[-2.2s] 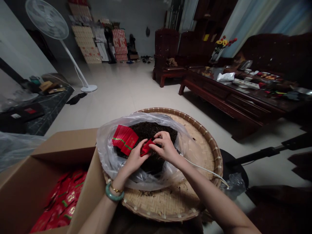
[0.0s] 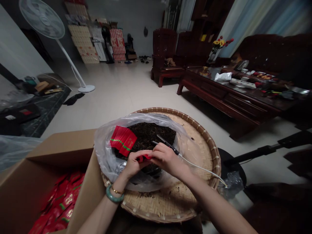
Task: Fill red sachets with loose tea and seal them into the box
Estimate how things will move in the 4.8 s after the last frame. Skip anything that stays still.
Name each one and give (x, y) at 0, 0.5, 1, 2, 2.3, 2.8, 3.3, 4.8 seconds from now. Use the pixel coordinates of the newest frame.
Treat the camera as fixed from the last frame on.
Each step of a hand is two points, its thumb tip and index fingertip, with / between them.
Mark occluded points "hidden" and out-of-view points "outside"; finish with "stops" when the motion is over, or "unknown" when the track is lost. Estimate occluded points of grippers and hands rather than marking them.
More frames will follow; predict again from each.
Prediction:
red tea sachet: (144, 158) (148, 157) (147, 160) (146, 165) (145, 158) (143, 156) (145, 159) (145, 159)
black corded heat sealer: (168, 145) (168, 145) (168, 145) (168, 145) (168, 145) (165, 139) (152, 147) (154, 146)
left hand: (151, 161)/(151, 154) (148, 153)/(148, 149) (147, 151)/(146, 149) (154, 166)/(152, 159) (153, 157)/(150, 153) (151, 154)/(148, 150) (153, 159)/(149, 156) (143, 146)/(151, 157)
right hand: (149, 158)/(148, 158) (147, 149)/(148, 150) (146, 148)/(147, 151) (140, 152)/(146, 153) (153, 143)/(155, 135) (158, 145)/(158, 135) (150, 148)/(147, 145) (152, 148)/(150, 144)

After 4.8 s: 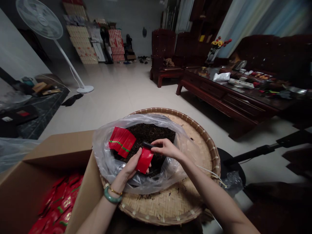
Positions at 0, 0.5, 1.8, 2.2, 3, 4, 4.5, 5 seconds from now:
red tea sachet: (145, 160) (145, 158) (105, 155) hidden hidden hidden hidden hidden
black corded heat sealer: (153, 148) (158, 142) hidden hidden (170, 145) stops
left hand: (142, 148)/(150, 159) (142, 148)/(150, 158) (141, 151)/(143, 152) (129, 150)/(130, 142) (143, 151)/(141, 146) (143, 151)/(142, 148) (140, 149)/(141, 144) (141, 149)/(142, 145)
right hand: (152, 149)/(150, 145) (154, 144)/(153, 139) (138, 142)/(134, 136) (155, 140)/(153, 138) (151, 143)/(148, 134) (152, 143)/(152, 144) (147, 149)/(146, 147) (149, 148)/(146, 148)

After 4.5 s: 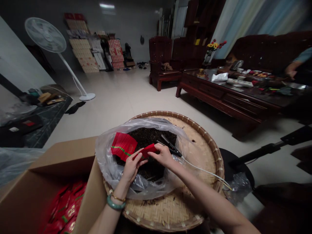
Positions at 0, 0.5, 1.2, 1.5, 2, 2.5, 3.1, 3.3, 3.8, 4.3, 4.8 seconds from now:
red tea sachet: (148, 151) (146, 154) (146, 154) (148, 157) (145, 155) (138, 154) (133, 153) (133, 153) (134, 154) (134, 153) (137, 154)
left hand: (142, 153)/(143, 149) (143, 154)/(144, 149) (137, 152)/(138, 147) (147, 162)/(148, 149) (145, 159)/(144, 148) (141, 155)/(136, 148) (137, 154)/(132, 148) (137, 154)/(131, 148) (137, 154)/(132, 148) (137, 154)/(132, 149) (139, 155)/(135, 148)
right hand: (149, 153)/(148, 151) (150, 152)/(147, 152) (154, 144)/(146, 154) (151, 149)/(143, 157) (150, 147)/(142, 154) (147, 168)/(141, 154) (149, 160)/(145, 155) (148, 156)/(145, 148) (155, 142)/(148, 146) (153, 146)/(148, 147) (158, 150)/(150, 144)

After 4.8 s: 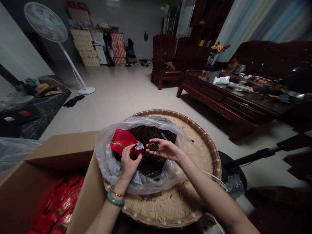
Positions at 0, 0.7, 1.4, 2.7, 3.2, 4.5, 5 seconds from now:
handful of loose tea leaves: (153, 146) (146, 141) hidden hidden hidden hidden hidden
left hand: (139, 152)/(135, 145) (141, 154)/(137, 145) (141, 154)/(137, 146) (138, 154)/(136, 145) (134, 153)/(130, 147) (133, 152)/(134, 146) (146, 157)/(143, 151)
right hand: (158, 148)/(151, 142) (149, 149)/(139, 140) (142, 148)/(138, 146) (144, 151)/(141, 153) (137, 160)/(140, 159) (142, 155)/(139, 152) (152, 140)/(150, 141)

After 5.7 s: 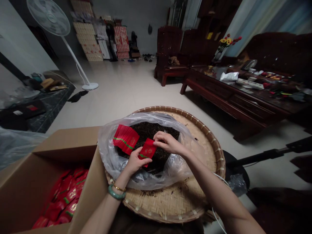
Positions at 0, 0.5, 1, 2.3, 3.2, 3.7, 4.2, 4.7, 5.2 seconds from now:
red tea sachet: (147, 151) (149, 154) (149, 158) (144, 156) (144, 158) (143, 154) (143, 155) (144, 155) (146, 161)
black corded heat sealer: (172, 143) (172, 143) (172, 143) (172, 143) (172, 143) (170, 141) (169, 140) (168, 142) (154, 149)
left hand: (152, 159)/(149, 151) (154, 162)/(151, 153) (151, 155)/(152, 153) (143, 149)/(141, 145) (143, 149)/(140, 139) (150, 154)/(151, 150) (151, 155)/(151, 151) (151, 156)/(152, 152) (153, 160)/(154, 157)
right hand: (153, 143)/(157, 146) (147, 143)/(150, 145) (145, 145)/(149, 148) (147, 150)/(149, 150) (146, 150)/(147, 151) (161, 143)/(163, 133) (167, 144)/(167, 138) (165, 145)/(168, 139) (154, 154)/(151, 148)

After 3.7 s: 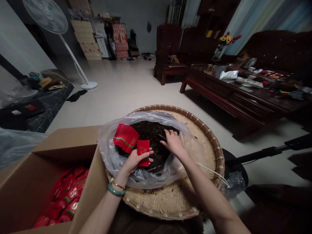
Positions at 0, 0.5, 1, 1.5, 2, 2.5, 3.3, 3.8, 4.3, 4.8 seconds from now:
red tea sachet: (143, 153) (144, 154) (144, 154) (146, 160) (149, 153) (147, 156) (147, 156) (148, 153) (149, 155) (112, 144)
black corded heat sealer: (170, 140) (169, 139) (168, 140) (154, 147) (160, 139) (156, 143) (156, 143) (167, 140) (173, 145) (173, 145)
left hand: (151, 153)/(151, 149) (151, 154)/(151, 150) (152, 155)/(152, 151) (154, 159)/(154, 155) (156, 162)/(154, 159) (145, 147)/(152, 157) (143, 146)/(151, 157) (144, 146)/(153, 158) (145, 148)/(153, 159) (147, 148)/(150, 149)
right hand: (161, 141)/(163, 132) (167, 143)/(166, 137) (165, 144)/(168, 138) (154, 152)/(151, 147) (157, 143)/(154, 141) (154, 146)/(152, 143) (154, 146)/(153, 143) (162, 137)/(163, 132) (153, 142)/(154, 145) (145, 133)/(142, 128)

